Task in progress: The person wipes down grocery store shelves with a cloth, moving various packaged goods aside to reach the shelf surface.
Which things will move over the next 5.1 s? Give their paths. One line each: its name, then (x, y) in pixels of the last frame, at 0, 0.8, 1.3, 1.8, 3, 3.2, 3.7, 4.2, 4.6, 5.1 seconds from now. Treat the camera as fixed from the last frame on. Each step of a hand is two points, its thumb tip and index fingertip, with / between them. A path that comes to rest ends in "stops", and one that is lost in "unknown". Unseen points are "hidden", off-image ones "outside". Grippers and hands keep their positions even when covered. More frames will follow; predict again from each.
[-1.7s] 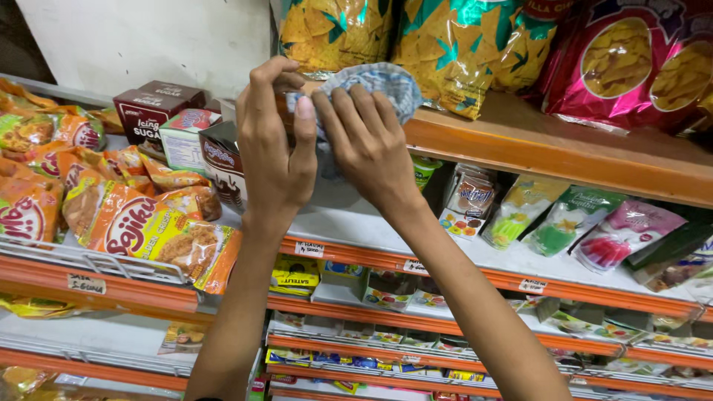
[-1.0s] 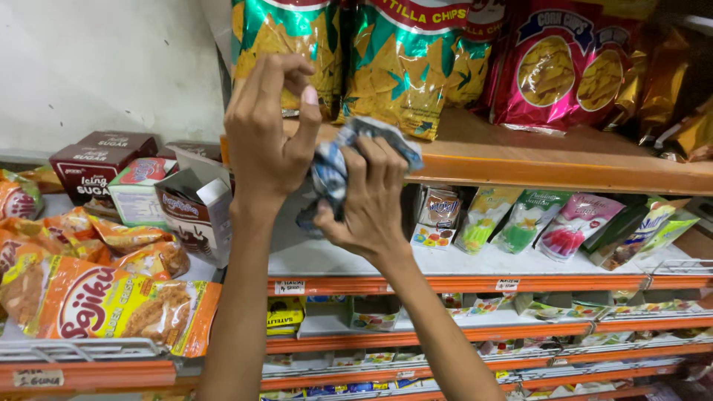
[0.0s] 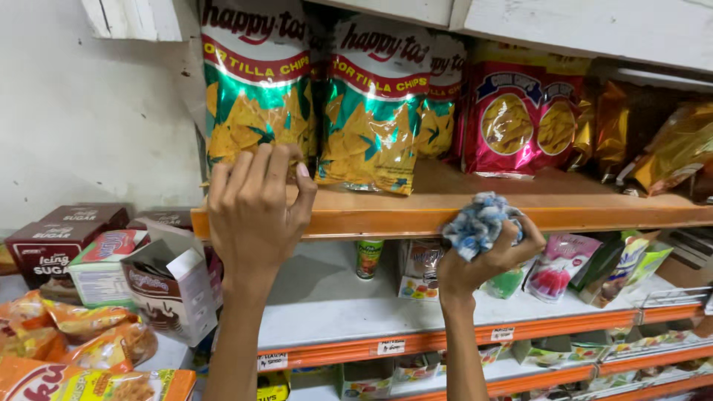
blue and white checked cloth: (481, 226) (511, 215) (508, 186) (651, 202) (628, 187) (597, 193) (496, 173) (567, 185) (521, 176) (566, 177)
left hand: (299, 164)/(293, 155) (297, 161)/(284, 163) (528, 143)/(520, 126) (504, 134)/(496, 129) (560, 145)/(566, 124) (518, 131)/(511, 112) (481, 108)/(466, 98) (461, 108)/(456, 100) (462, 107)/(458, 90) (458, 99)/(451, 95)
right hand: (478, 204)/(491, 207) (493, 217)/(511, 201) (464, 211)/(498, 179) (641, 203)/(679, 189) (617, 215)/(611, 194) (595, 213)/(580, 198) (492, 207)/(482, 182) (564, 215)/(554, 193) (515, 211)/(507, 186) (556, 214)/(553, 190)

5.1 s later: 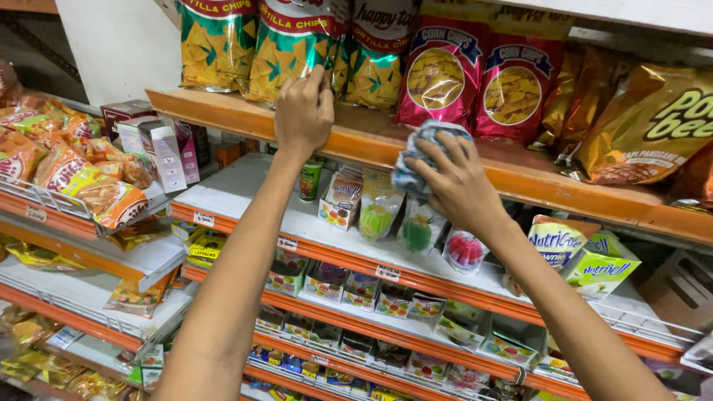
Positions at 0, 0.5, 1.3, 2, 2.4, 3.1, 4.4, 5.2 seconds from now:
blue and white checked cloth: (430, 154) (399, 149) (354, 160) (425, 175) (425, 176) (422, 168) (473, 182) (483, 184)
left hand: (322, 87)/(322, 85) (327, 93)/(321, 95) (329, 105)/(325, 108) (329, 111)/(322, 112) (327, 112)/(323, 111) (330, 111)/(326, 111) (325, 113)/(319, 117) (332, 115)/(326, 118)
right hand: (432, 188)/(408, 161) (394, 175)/(379, 150) (347, 179)/(354, 145) (417, 177)/(436, 162) (417, 180)/(438, 165) (408, 171)/(431, 157) (465, 183)/(486, 167) (467, 179)/(496, 179)

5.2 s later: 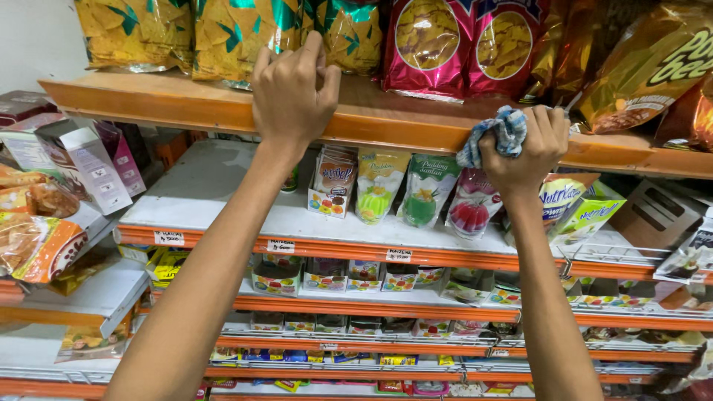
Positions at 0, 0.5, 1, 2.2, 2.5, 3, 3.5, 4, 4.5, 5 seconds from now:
blue and white checked cloth: (498, 134) (500, 136) (483, 130) (516, 137) (418, 131) (498, 148) (351, 119) (340, 111) (397, 107) (409, 119)
left hand: (324, 61)/(317, 66) (328, 65)/(319, 68) (329, 70)/(321, 54) (308, 63)/(307, 71) (301, 63)/(303, 66) (304, 61)/(301, 64) (307, 53)/(304, 54) (311, 64)/(309, 61) (313, 74)/(310, 62) (290, 89)/(292, 88)
right hand: (482, 130)/(509, 126) (482, 131)/(511, 122) (457, 126)/(483, 122) (500, 159)/(523, 133) (409, 156)/(428, 117) (493, 156)/(522, 145) (368, 139)/(362, 110) (334, 102)/(344, 71) (376, 95)/(362, 66) (413, 122)/(399, 117)

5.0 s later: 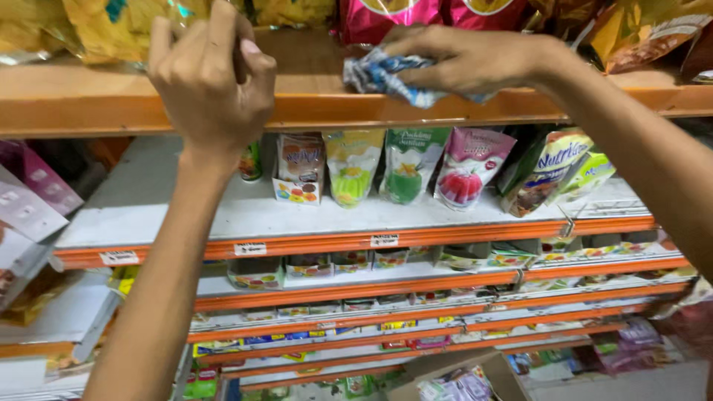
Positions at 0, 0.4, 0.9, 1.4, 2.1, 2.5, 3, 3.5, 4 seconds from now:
blue and white checked cloth: (396, 76) (577, 90) (550, 112) outside (645, 248) (707, 349) outside outside outside
NutriCake brownies pouch: (548, 169) (548, 169) (548, 169) (621, 201) (518, 273) (521, 360) outside outside outside
left hand: (235, 49)/(238, 46) (299, 90)/(294, 90) (536, 119)/(547, 75) (523, 120)/(525, 55) (555, 286)/(542, 282) (569, 357)/(556, 365) (513, 357)/(520, 389) outside outside
right hand: (400, 81)/(383, 73) (578, 102)/(552, 52) (533, 161)/(520, 142) outside (534, 209)/(558, 195) (569, 300)/(572, 284) outside outside outside

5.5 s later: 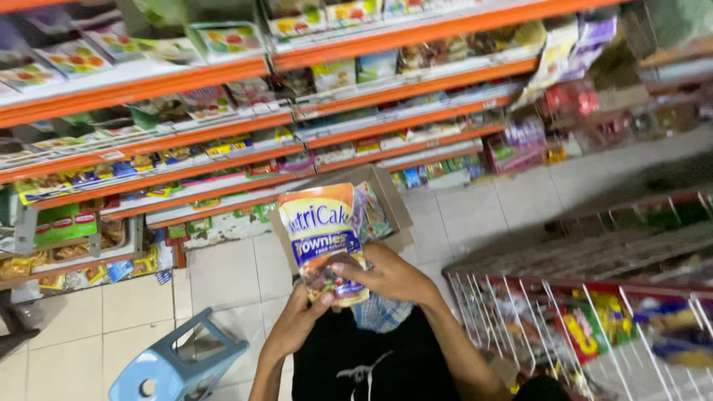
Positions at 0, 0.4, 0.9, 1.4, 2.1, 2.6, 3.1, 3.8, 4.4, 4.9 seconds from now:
blue and white checked cloth: (381, 310) (297, 211) outside (217, 35) (182, 40) (163, 41) (170, 39) (180, 25) (182, 9) (186, 3)
NutriCake brownies pouch: (325, 243) (194, 202) outside outside outside outside outside outside outside outside
left hand: (333, 293)/(340, 285) (256, 245)/(248, 208) outside outside outside outside outside outside outside outside
right hand: (337, 269)/(329, 261) (240, 202)/(229, 187) outside outside outside (156, 14)/outside (161, 9)/outside outside outside outside

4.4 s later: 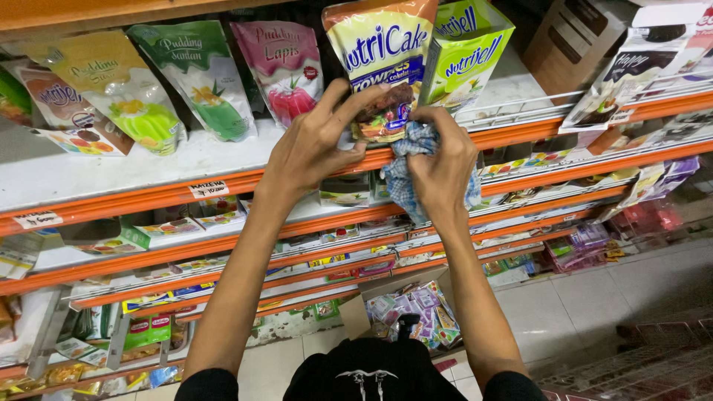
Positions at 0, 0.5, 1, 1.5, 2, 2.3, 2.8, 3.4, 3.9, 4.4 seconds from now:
blue and white checked cloth: (421, 173) (426, 168) (422, 176) (407, 178) (432, 199) (447, 219) outside outside outside outside
NutriCake brownies pouch: (382, 69) (388, 65) (399, 65) (380, 59) (390, 47) stops
left hand: (361, 143)/(381, 83) (352, 143)/(384, 78) (366, 149)/(396, 83) (376, 141)/(380, 79) (374, 144)/(347, 86) (453, 240)/(454, 200) outside outside outside outside
right hand: (421, 148)/(417, 114) (426, 142)/(418, 107) (412, 148)/(422, 95) (404, 139)/(414, 107) (448, 156)/(466, 134) (465, 231)/(460, 187) (658, 247)/(671, 197) outside outside/(696, 243) outside

